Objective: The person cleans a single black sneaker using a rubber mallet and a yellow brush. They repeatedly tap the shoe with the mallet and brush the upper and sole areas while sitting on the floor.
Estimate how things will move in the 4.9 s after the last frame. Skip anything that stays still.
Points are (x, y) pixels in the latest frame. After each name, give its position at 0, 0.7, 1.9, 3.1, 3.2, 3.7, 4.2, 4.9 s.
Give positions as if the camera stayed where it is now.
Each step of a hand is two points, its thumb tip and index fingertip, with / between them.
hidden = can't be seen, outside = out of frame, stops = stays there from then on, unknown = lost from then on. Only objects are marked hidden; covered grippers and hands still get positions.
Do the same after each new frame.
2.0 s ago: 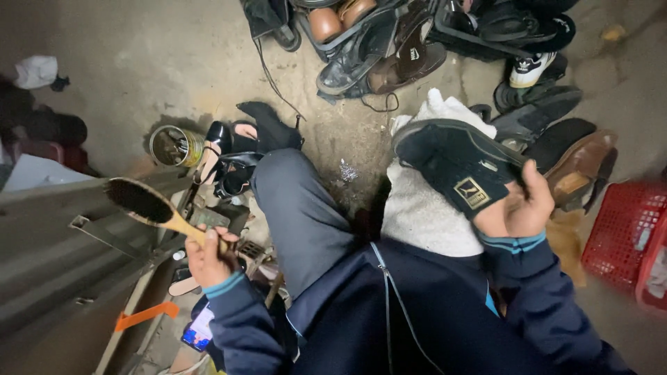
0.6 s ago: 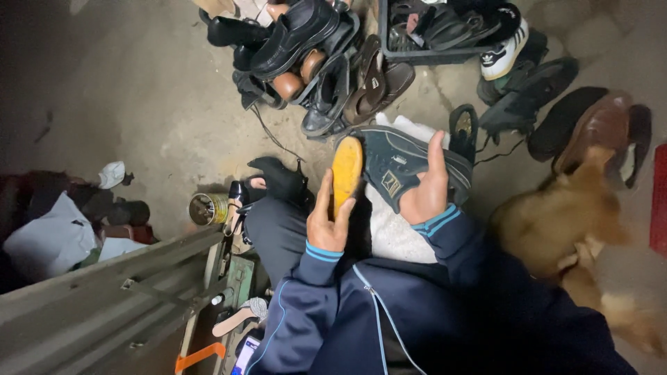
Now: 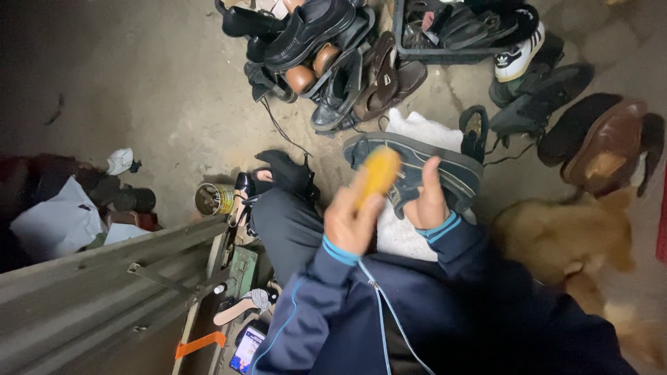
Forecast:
yellow wooden shoe brush: (375, 179) (361, 188) (374, 215) (363, 224) (369, 207) (418, 219) (411, 207) (378, 180)
black sneaker with gold logo: (415, 169) (409, 185) (423, 198) (408, 170) (407, 189) (423, 206) (432, 219) (428, 217)
left hand: (379, 202)/(365, 175) (360, 201)/(341, 174) (379, 233)/(361, 197) (368, 242)/(357, 207) (372, 227)/(359, 193) (399, 232)/(395, 205) (394, 219)/(393, 193) (384, 201)/(371, 169)
right hand: (441, 160)/(390, 161) (369, 208)/(379, 170) (378, 227)/(394, 227) (420, 171)/(428, 137) (422, 169)/(417, 143) (450, 158)/(413, 170) (450, 148)/(410, 169) (433, 157)/(397, 167)

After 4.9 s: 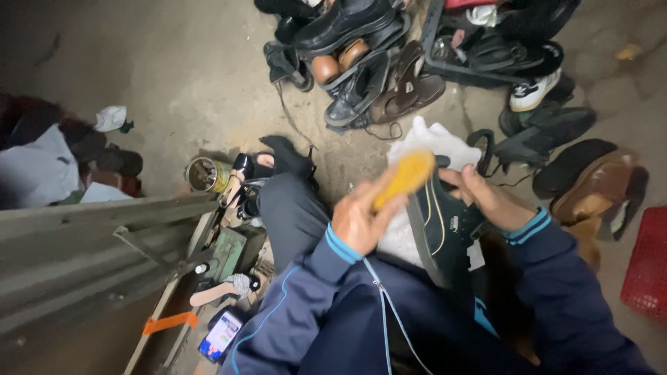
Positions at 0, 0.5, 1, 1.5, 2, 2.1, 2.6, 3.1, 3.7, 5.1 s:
yellow wooden shoe brush: (401, 180) (399, 173) (397, 184) (413, 205) (417, 236) (421, 208) (418, 183) (399, 178) (424, 201) (393, 174)
black sneaker with gold logo: (442, 224) (453, 193) (463, 154) (454, 159) (457, 176) (447, 185) (441, 202) (442, 185) (449, 177) (435, 189)
left hand: (403, 202)/(397, 168) (406, 193)/(395, 159) (401, 204)/(385, 163) (410, 226)/(400, 190) (416, 257)/(414, 221) (417, 233)/(414, 198) (410, 203)/(403, 167) (395, 199)/(389, 166) (420, 226)/(418, 192) (393, 200)/(387, 168)
right hand: (461, 166)/(416, 171) (465, 183)/(456, 165) (434, 213)/(433, 179) (445, 193)/(414, 188) (495, 200)/(472, 188) (470, 195)/(456, 196) (428, 215)/(427, 204) (431, 231)/(433, 204) (478, 175)/(453, 166) (477, 177)/(435, 155)

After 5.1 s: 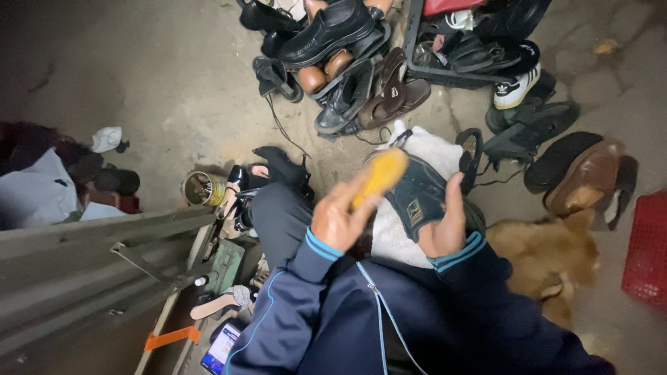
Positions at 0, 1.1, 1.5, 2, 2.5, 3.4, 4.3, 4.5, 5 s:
yellow wooden shoe brush: (377, 178) (389, 187) (380, 184) (361, 183) (384, 180) (402, 185) (391, 181) (394, 197) (373, 167)
black sneaker with gold logo: (419, 191) (425, 202) (420, 204) (423, 182) (436, 176) (429, 179) (425, 176) (419, 176) (420, 182)
left hand: (379, 204)/(371, 173) (388, 216)/(385, 183) (377, 204)/(367, 173) (360, 203)/(352, 183) (388, 195)/(374, 170) (394, 206)/(393, 175) (385, 208)/(381, 179) (382, 212)/(377, 185) (379, 193)/(369, 164)
right hand: (457, 176)/(417, 158) (460, 194)/(406, 197) (452, 189)/(408, 183) (497, 157)/(419, 142) (512, 139)/(438, 141) (492, 153)/(419, 138) (488, 152)/(418, 135) (482, 156)/(416, 136) (475, 155)/(417, 136)

